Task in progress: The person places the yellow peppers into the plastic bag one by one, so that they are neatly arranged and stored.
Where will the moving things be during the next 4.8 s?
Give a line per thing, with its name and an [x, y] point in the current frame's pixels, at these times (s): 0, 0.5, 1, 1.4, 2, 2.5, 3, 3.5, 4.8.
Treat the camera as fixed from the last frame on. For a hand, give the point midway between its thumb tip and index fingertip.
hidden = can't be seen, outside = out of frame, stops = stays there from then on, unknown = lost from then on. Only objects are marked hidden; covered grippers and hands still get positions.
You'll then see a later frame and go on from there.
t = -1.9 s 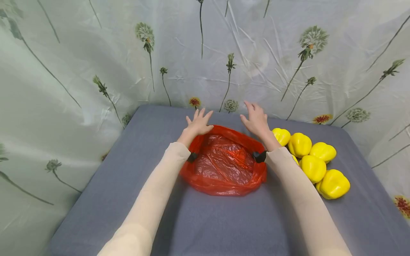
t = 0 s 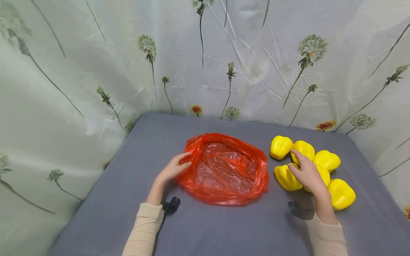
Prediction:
yellow bell pepper: [287, 178] [287, 178] [284, 177] [284, 178] [278, 176] [277, 173] [279, 167] [275, 162] [244, 155]
right hand: [289, 158] [287, 165] [285, 169] [286, 171] [281, 170] [282, 167] [286, 160] [282, 156] [250, 152]

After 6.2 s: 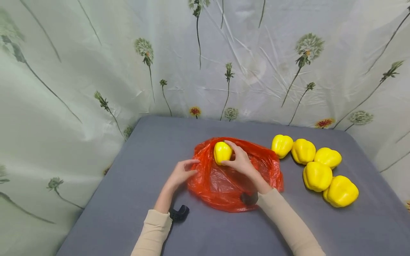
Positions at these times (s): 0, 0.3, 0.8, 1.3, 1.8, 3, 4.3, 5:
right hand: [221, 152] [221, 151] [220, 150] [222, 152] [232, 153] [277, 143] [286, 142] [282, 143]

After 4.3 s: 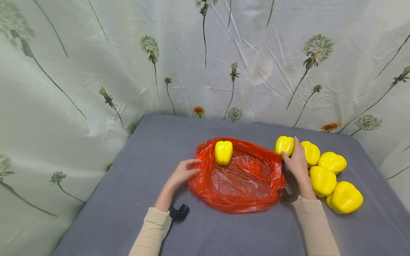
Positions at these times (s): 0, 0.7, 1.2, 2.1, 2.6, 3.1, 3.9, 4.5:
yellow bell pepper: [284, 146] [282, 146] [282, 146] [286, 143] [286, 141] [276, 143] [262, 146] [250, 153]
right hand: [290, 145] [286, 145] [285, 145] [288, 143] [288, 141] [280, 142] [264, 146] [252, 152]

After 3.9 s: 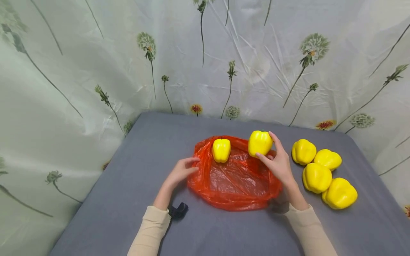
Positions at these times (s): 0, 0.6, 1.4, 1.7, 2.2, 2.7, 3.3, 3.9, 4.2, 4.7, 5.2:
yellow bell pepper: [260, 144] [248, 151] [241, 156] stops
right hand: [262, 144] [250, 150] [242, 154] [243, 154] [241, 153] [241, 153] [241, 154] [245, 156] [250, 159] [266, 159] [286, 157]

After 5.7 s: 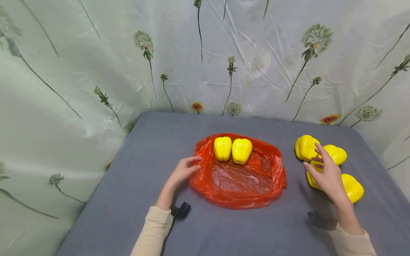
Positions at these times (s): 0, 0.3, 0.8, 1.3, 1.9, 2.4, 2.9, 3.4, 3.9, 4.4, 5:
yellow bell pepper: [319, 174] [319, 174] [319, 174] [320, 174] [314, 172] [310, 172] [304, 160] [284, 158] [271, 158] [264, 158] [263, 156]
right hand: [310, 153] [323, 154] [330, 159] [327, 161] [314, 163] [308, 167] [306, 157] [288, 155] [273, 155] [266, 154] [265, 153]

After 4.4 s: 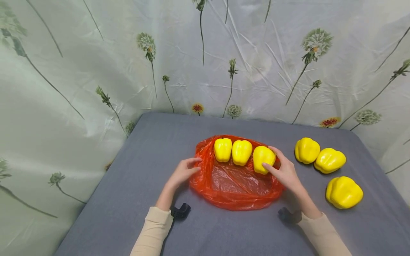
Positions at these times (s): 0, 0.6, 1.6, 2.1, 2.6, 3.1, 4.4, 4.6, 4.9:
yellow bell pepper: [307, 150] [307, 150] [307, 150] [307, 150] [307, 150] [306, 150] [295, 146] [292, 145] [296, 146]
right hand: [266, 156] [265, 154] [266, 157] [273, 157] [293, 148] [312, 145] [299, 143] [295, 143] [295, 144]

